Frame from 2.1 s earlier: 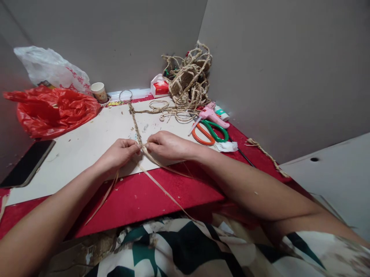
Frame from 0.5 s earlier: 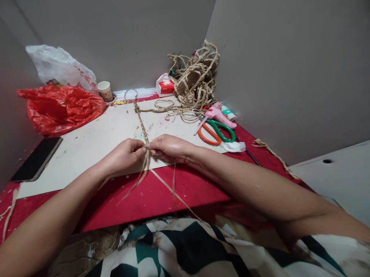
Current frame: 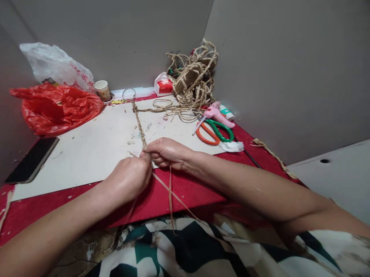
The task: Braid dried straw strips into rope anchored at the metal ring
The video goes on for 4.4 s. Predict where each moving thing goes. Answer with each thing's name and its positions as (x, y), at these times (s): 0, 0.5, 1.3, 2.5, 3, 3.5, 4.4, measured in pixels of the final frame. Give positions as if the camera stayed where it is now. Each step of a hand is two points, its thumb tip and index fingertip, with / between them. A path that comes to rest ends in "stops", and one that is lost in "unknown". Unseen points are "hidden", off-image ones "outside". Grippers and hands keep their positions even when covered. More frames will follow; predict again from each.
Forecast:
braided straw rope with loose strips: (142, 135) (143, 134) (144, 135) (143, 135) (141, 136) (139, 138) (151, 121)
left hand: (151, 168)/(149, 171) (145, 138)/(143, 148) (150, 147)/(144, 156) (150, 152)/(149, 159) unknown
right hand: (144, 150)/(150, 153) (145, 148)/(146, 152) (153, 149)/(156, 158) (143, 147)/(156, 154) unknown

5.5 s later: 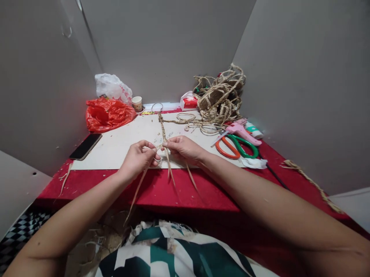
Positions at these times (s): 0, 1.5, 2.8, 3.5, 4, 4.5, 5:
left hand: (159, 149)/(154, 149) (164, 150)/(165, 149) (164, 149)/(161, 154) (166, 151)/(158, 157) (165, 148)/(161, 153) (159, 152)/(160, 159) (159, 165)/(160, 163)
right hand: (161, 144)/(163, 150) (162, 148)/(172, 150) (164, 151)/(164, 157) (162, 163)/(167, 170) (160, 143)/(165, 152) (160, 150)/(165, 157) (161, 155)/(168, 157)

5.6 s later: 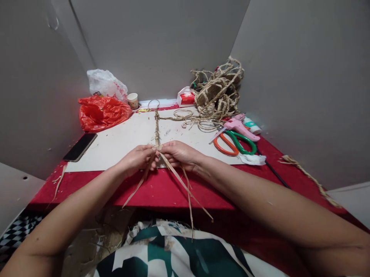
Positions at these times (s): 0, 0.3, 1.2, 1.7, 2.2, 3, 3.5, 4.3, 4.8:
left hand: (158, 150)/(158, 154) (160, 152)/(156, 157) (164, 152)/(158, 160) (163, 151)/(159, 158) (156, 155)/(154, 163) (153, 159)/(150, 164) (160, 153)/(155, 163) (162, 155)/(153, 163) (160, 155)/(157, 161)
right hand: (156, 153)/(161, 155) (160, 154)/(164, 161) (158, 174)/(162, 179) (156, 148)/(163, 158) (156, 151)/(162, 159) (156, 156)/(158, 160) (158, 156)/(161, 164) (159, 167)/(163, 175) (156, 149)/(162, 157)

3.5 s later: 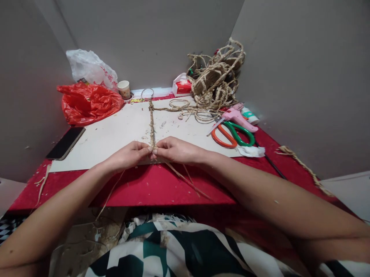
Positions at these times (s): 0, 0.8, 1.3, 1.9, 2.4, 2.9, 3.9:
left hand: (156, 149)/(150, 160) (157, 151)/(148, 160) (155, 151)/(152, 158) (148, 158)/(144, 168) (155, 182)/(153, 182) (153, 152)/(151, 163) (159, 157)/(157, 164)
right hand: (153, 152)/(156, 160) (154, 164)/(158, 172) (151, 144)/(157, 153) (151, 153)/(154, 161) (149, 159)/(153, 163) (149, 158)/(151, 163) (156, 183)/(160, 187)

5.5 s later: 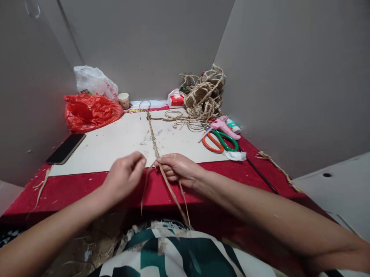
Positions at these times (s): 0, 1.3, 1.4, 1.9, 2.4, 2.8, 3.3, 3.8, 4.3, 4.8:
left hand: (151, 167)/(150, 173) (163, 162)/(162, 169) (162, 162)/(159, 168) (162, 163)/(160, 170) (154, 170)/(152, 172) (152, 170)/(151, 175) (161, 162)/(161, 173) (163, 164)/(158, 173) (165, 164)/(163, 173) (165, 163)/(159, 172)
right hand: (155, 161)/(156, 166) (161, 195)/(168, 199) (162, 186)/(170, 193) (152, 161)/(164, 170) (155, 159)/(162, 169) (158, 163)/(158, 168) (160, 166)/(162, 174) (165, 167)/(169, 177) (162, 192)/(165, 194) (154, 162)/(163, 174)

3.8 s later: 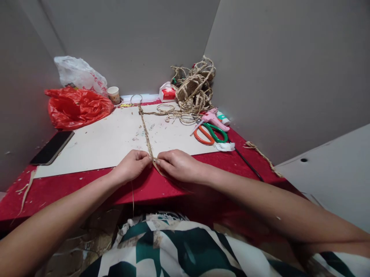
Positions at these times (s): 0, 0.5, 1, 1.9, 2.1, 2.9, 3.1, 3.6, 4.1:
braided straw rope with loose strips: (147, 139) (148, 141) (146, 139) (146, 142) (144, 141) (140, 138) (139, 135) (136, 130) (139, 124)
left hand: (154, 159)/(150, 167) (156, 158)/(154, 168) (156, 157)/(151, 166) (147, 179)/(146, 184) (146, 154)/(147, 164) (150, 155)/(149, 162) (147, 152)/(148, 156) (131, 136)/(127, 139) (145, 132)/(143, 138)
right hand: (157, 161)/(161, 171) (155, 186)/(158, 188) (145, 157)/(155, 168) (147, 161)/(149, 168) (147, 161)/(151, 168) (144, 161)/(146, 170) (142, 159)/(145, 170) (156, 125)/(159, 131) (148, 113)/(149, 111)

